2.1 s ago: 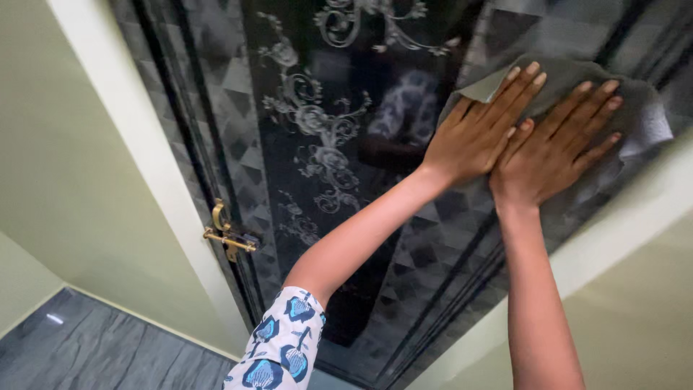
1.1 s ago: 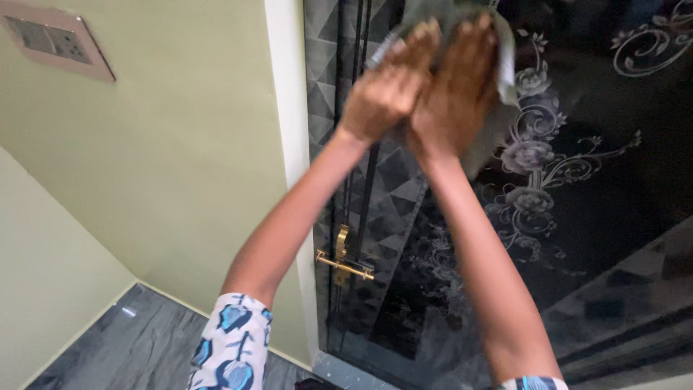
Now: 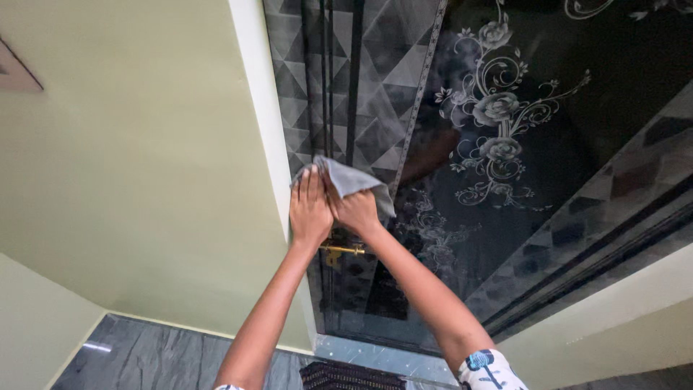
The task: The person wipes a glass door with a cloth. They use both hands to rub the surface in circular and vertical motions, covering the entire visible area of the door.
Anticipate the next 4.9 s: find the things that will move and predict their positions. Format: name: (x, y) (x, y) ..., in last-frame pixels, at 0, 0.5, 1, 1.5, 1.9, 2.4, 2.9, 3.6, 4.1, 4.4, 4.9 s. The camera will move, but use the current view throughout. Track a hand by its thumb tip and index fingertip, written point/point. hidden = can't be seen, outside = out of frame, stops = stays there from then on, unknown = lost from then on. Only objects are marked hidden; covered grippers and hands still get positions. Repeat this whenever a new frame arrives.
grey cleaning cloth: (344, 187) (363, 14) (363, 146) (365, 216) (468, 196) (646, 216) outside (687, 134) (585, 224) outside (475, 151)
left hand: (327, 193)/(317, 171) (324, 19)/outside (336, 149)/(325, 124) (354, 225)/(340, 204) (457, 204)/(453, 175) (636, 230)/(657, 197) (689, 257)/outside (652, 153)/(671, 102) (570, 238)/(597, 211) outside (460, 170)/(448, 133)
right hand: (328, 190)/(325, 166) (332, 17)/outside (348, 151)/(346, 122) (360, 226)/(359, 204) (467, 203)/(474, 178) (636, 225)/(663, 201) (679, 253)/outside (661, 144)/outside (562, 228)/(598, 205) outside (469, 168)/(492, 125)

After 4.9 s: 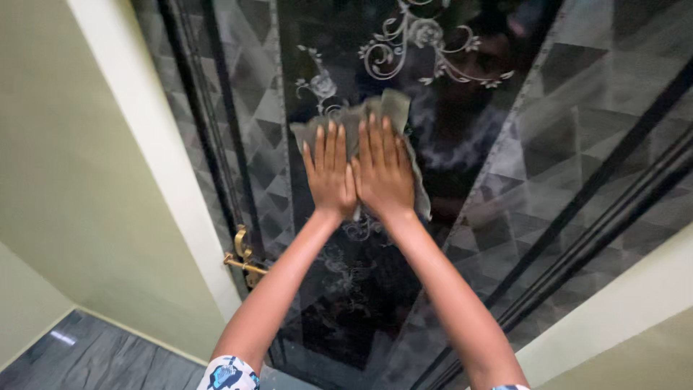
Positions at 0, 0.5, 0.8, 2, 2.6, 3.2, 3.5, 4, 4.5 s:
grey cleaning cloth: (360, 146) (401, 174) (352, 73) (243, 64) outside outside outside (339, 37) (586, 95)
left hand: (351, 162)/(339, 130) (380, 185)/(389, 158) (327, 85)/(327, 47) (238, 78)/(220, 38) outside (243, 4)/outside (231, 1)/outside (342, 51)/outside (558, 128)/(593, 54)
right hand: (355, 160)/(367, 124) (385, 180)/(404, 150) (326, 84)/(358, 42) (237, 77)/(233, 34) outside (245, 9)/outside (235, 7)/outside (343, 55)/(358, 2) (555, 123)/(626, 82)

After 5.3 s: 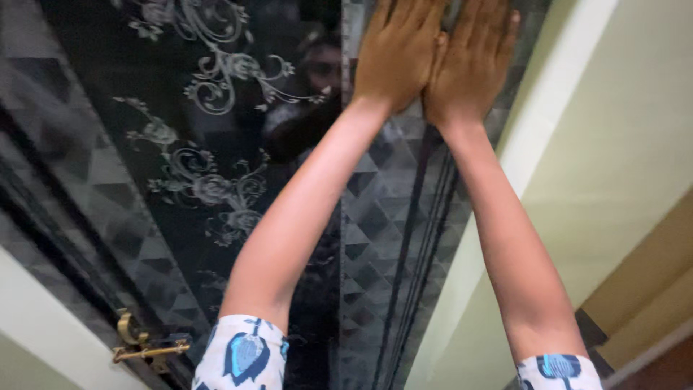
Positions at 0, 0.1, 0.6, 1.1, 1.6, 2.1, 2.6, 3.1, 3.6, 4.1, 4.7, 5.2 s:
grey cleaning cloth: (446, 27) (443, 30) (335, 43) (168, 64) (148, 48) (244, 17) (467, 32) (362, 136) (157, 242) (174, 312) (359, 239) (423, 258)
left hand: (443, 40)/outside (441, 46)/outside (329, 51)/(324, 3) (156, 61)/(130, 12) (140, 43)/outside (242, 24)/outside (455, 55)/outside (350, 159)/(347, 120) (163, 263)/(149, 239) (186, 330)/(170, 309) (352, 261)/(349, 233) (411, 270)/(421, 249)
right hand: (441, 37)/outside (437, 39)/outside (324, 48)/(359, 2) (157, 71)/(161, 18) (139, 60)/(131, 0) (247, 34)/outside (449, 47)/outside (352, 158)/(381, 127) (167, 260)/(162, 236) (193, 329)/(184, 306) (357, 261)/(371, 235) (410, 277)/(434, 253)

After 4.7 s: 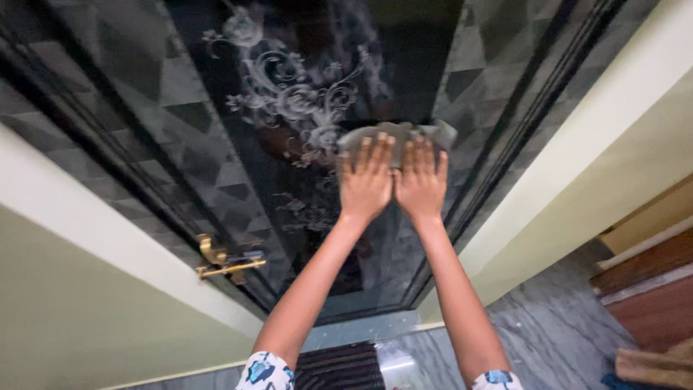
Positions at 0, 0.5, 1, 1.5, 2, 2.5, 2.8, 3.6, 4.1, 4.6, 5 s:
grey cleaning cloth: (397, 148) (467, 164) (305, 220) (242, 254) (354, 219) (442, 214) (445, 218) (463, 207) (467, 211) (477, 198) (409, 216)
left hand: (391, 173)/(388, 142) (451, 176)/(466, 155) (276, 233)/(277, 209) (230, 273)/(210, 257) (356, 233)/(343, 215) (437, 232)/(434, 228) (435, 234)/(433, 224) (459, 228)/(450, 198) (461, 230)/(453, 203) (465, 217)/(461, 192) (389, 231)/(391, 221)
right hand: (394, 171)/(411, 143) (453, 185)/(479, 158) (278, 235)/(295, 206) (225, 272)/(217, 253) (358, 223)/(364, 211) (447, 219)/(465, 205) (442, 221)/(463, 208) (461, 207)/(473, 193) (463, 213)/(474, 198) (467, 202)/(478, 184) (399, 210)/(427, 201)

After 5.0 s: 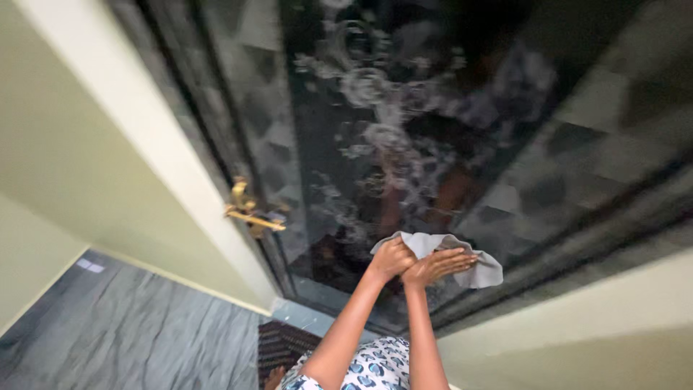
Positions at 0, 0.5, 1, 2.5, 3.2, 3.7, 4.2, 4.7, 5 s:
grey cleaning cloth: (439, 253) (272, 198) (250, 206) (353, 214) (382, 207) (454, 262) (492, 237) (472, 266) (475, 266)
left hand: (412, 258)/(419, 249) (258, 210)/(253, 191) (238, 225)/(237, 206) (289, 327)/(288, 329) (384, 225)/(385, 207) (442, 262)/(461, 253) (492, 253)/(500, 244) (467, 279)/(478, 269) (479, 284)/(481, 274)
right hand: (433, 243)/(464, 249) (261, 207)/(267, 185) (226, 213)/(231, 194) (331, 214)/(375, 206) (389, 218)/(402, 209) (433, 260)/(459, 270) (498, 250)/(532, 248) (473, 278)/(499, 280) (480, 288)/(507, 296)

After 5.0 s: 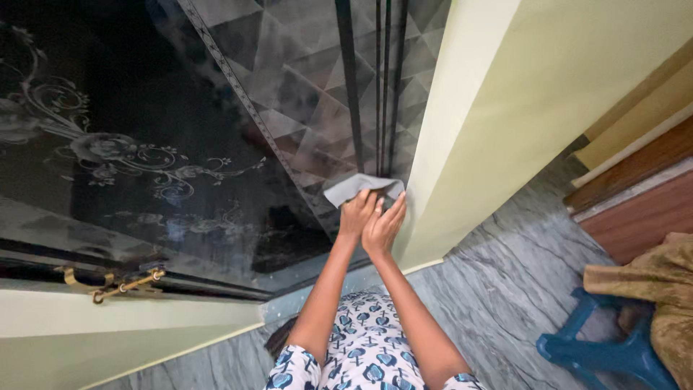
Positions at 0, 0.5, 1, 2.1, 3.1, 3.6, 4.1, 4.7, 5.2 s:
grey cleaning cloth: (365, 190) (375, 116) (369, 113) (388, 78) (414, 178) (420, 192) (413, 190) (426, 82) (415, 167)
left hand: (381, 200)/(376, 192) (374, 139)/(381, 118) (368, 111)/(362, 76) (394, 78)/(397, 31) (412, 178)/(407, 150) (428, 199)/(418, 176) (419, 193)/(409, 172) (433, 99)/(421, 53) (417, 170)/(413, 149)
right hand: (378, 206)/(403, 195) (371, 134)/(391, 101) (370, 132)/(381, 105) (389, 84)/(395, 50) (412, 184)/(418, 155) (418, 210)/(423, 182) (413, 206)/(419, 179) (426, 106)/(439, 82) (415, 176)/(429, 158)

